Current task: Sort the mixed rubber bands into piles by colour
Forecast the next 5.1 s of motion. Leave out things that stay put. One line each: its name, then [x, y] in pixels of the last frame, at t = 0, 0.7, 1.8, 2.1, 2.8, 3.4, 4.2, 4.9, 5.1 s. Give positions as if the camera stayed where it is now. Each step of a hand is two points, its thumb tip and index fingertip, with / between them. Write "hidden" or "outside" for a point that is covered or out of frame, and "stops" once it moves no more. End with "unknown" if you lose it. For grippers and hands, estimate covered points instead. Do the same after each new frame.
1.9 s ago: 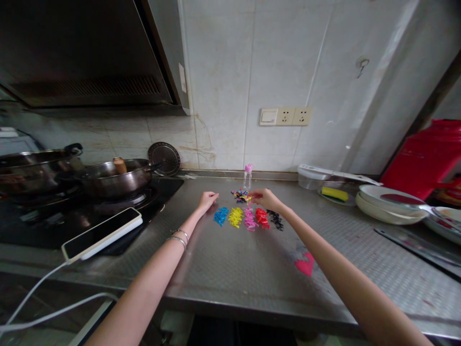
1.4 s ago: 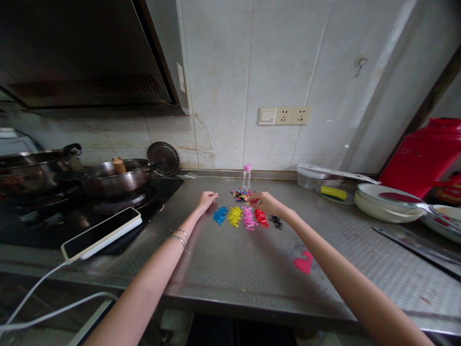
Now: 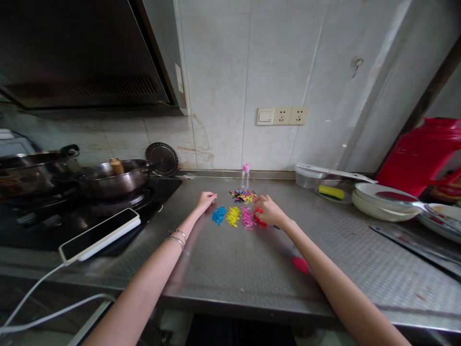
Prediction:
yellow rubber band: hidden hidden hidden hidden hidden hidden [255, 195] [234, 208] hidden
left hand: [217, 195]/[217, 200] [217, 195]/[217, 199] [247, 203]/[248, 205] [244, 203]/[245, 205] [231, 204]/[232, 205] [219, 200]/[220, 202] [218, 201]/[219, 202] [221, 202]/[222, 203] [224, 200]/[225, 201]
right hand: [259, 213]/[255, 215] [260, 211]/[253, 215] [275, 205]/[269, 205] [276, 204]/[271, 205] [273, 205]/[267, 205] [253, 200]/[251, 199] [257, 196]/[255, 195] [236, 209]/[232, 208] [241, 204]/[237, 202]

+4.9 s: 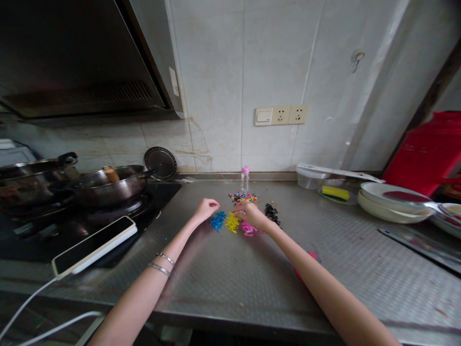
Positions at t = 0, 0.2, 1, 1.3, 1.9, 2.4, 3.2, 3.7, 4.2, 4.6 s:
yellow rubber band: hidden hidden hidden hidden hidden hidden hidden [247, 196] [235, 207] hidden
right hand: [235, 215]/[231, 213] [240, 209]/[236, 207] [263, 198]/[261, 198] [264, 198]/[262, 198] [263, 200]/[261, 200] [261, 201]/[260, 202] [253, 201]/[249, 200] [251, 199]/[247, 195] [240, 211]/[235, 207] [253, 200]/[250, 199]

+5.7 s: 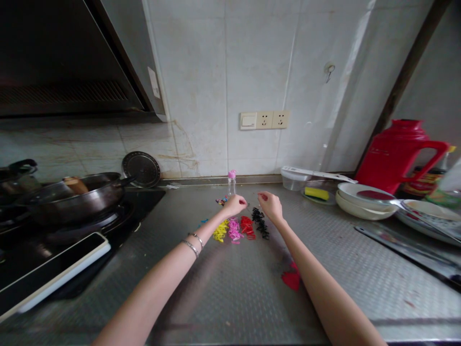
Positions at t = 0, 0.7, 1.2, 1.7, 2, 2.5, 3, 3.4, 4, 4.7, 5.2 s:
red rubber band: hidden hidden hidden hidden hidden hidden hidden hidden [221, 203] [246, 218] hidden
left hand: [245, 206]/[247, 207] [215, 200]/[216, 201] [200, 202]/[201, 202] [200, 203]/[201, 204] [199, 203]/[201, 204] [200, 203]/[201, 203] [208, 207]/[209, 207] [223, 210]/[224, 210] [218, 205]/[219, 204] [243, 220]/[246, 219] [215, 203]/[215, 203]
right hand: [260, 197]/[258, 195] [258, 201]/[256, 200] [247, 207]/[246, 208] [242, 206]/[241, 204] [243, 206]/[240, 201] [250, 214]/[243, 209] [253, 207]/[248, 206] [254, 209]/[249, 206] stops

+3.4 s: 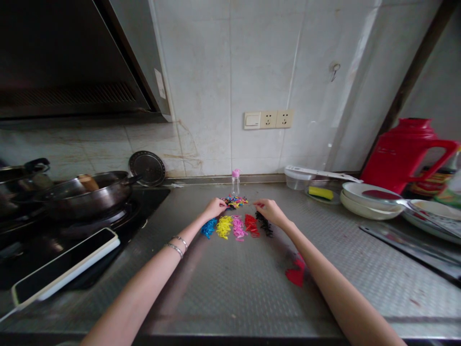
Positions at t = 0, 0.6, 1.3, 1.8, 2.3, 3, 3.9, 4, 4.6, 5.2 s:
red rubber band: hidden [225, 202] [250, 216] hidden hidden hidden hidden hidden hidden hidden
left hand: [227, 208]/[228, 208] [223, 203]/[223, 202] [247, 218]/[250, 217] [219, 202]/[219, 202] [213, 202]/[214, 202] [210, 205]/[214, 203] [210, 205]/[214, 203] [210, 206]/[214, 203] [213, 206]/[216, 205] [223, 210]/[223, 209]
right hand: [258, 207]/[253, 205] [259, 208]/[254, 205] [259, 207]/[255, 205] [260, 208]/[254, 206] [258, 208]/[254, 206] [247, 202]/[247, 202] [236, 210]/[232, 210] [232, 214]/[227, 214] [238, 214]/[230, 213] [249, 209]/[242, 206]

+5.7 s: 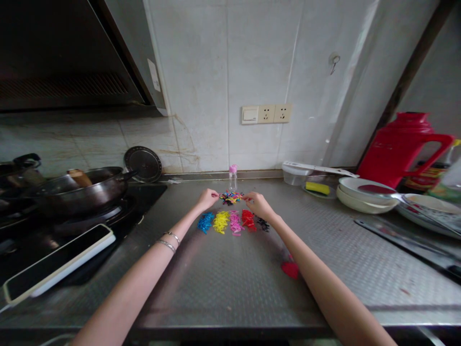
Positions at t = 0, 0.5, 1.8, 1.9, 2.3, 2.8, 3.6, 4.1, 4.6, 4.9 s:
blue rubber band: hidden hidden hidden hidden hidden hidden [217, 201] [204, 212] stops
left hand: [219, 198]/[221, 198] [235, 199]/[237, 200] [205, 198]/[207, 201] [205, 199]/[207, 202] stops
right hand: [248, 202]/[242, 199] [257, 196]/[253, 193] [262, 199]/[258, 196] [260, 199]/[256, 195] [237, 203]/[231, 201] [227, 204]/[220, 201] [223, 205]/[216, 201] [211, 217]/[202, 214] stops

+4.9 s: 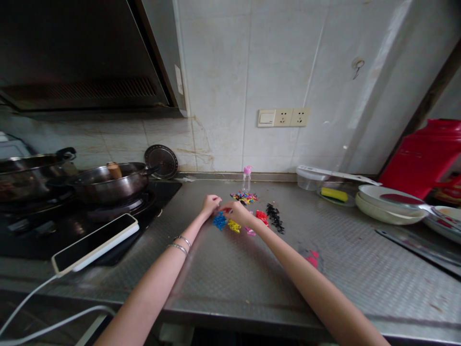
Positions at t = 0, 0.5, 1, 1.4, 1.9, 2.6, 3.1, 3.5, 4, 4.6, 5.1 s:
blue rubber band: [221, 210] [227, 202] [232, 203] [232, 202] [219, 211] hidden hidden hidden hidden hidden hidden
yellow rubber band: hidden hidden hidden hidden hidden hidden [252, 197] [254, 195] [267, 201] [266, 203] [241, 215]
left hand: [220, 199]/[222, 203] [222, 197]/[224, 200] [231, 204]/[232, 206] [231, 204]/[232, 205] [219, 210]/[219, 212] [216, 206]/[217, 207] [219, 207]/[219, 208] [222, 203]/[219, 208] [226, 202]/[223, 207] [243, 199]/[242, 202] [240, 199]/[240, 203]
right hand: [227, 214]/[219, 213] [231, 206]/[226, 204] [234, 202]/[232, 199] [235, 203]/[232, 199] [249, 196]/[247, 194] [256, 199]/[253, 198] [254, 198]/[253, 199] [256, 195]/[254, 195] [271, 203]/[270, 203] [272, 206]/[269, 206] [245, 220]/[241, 220]

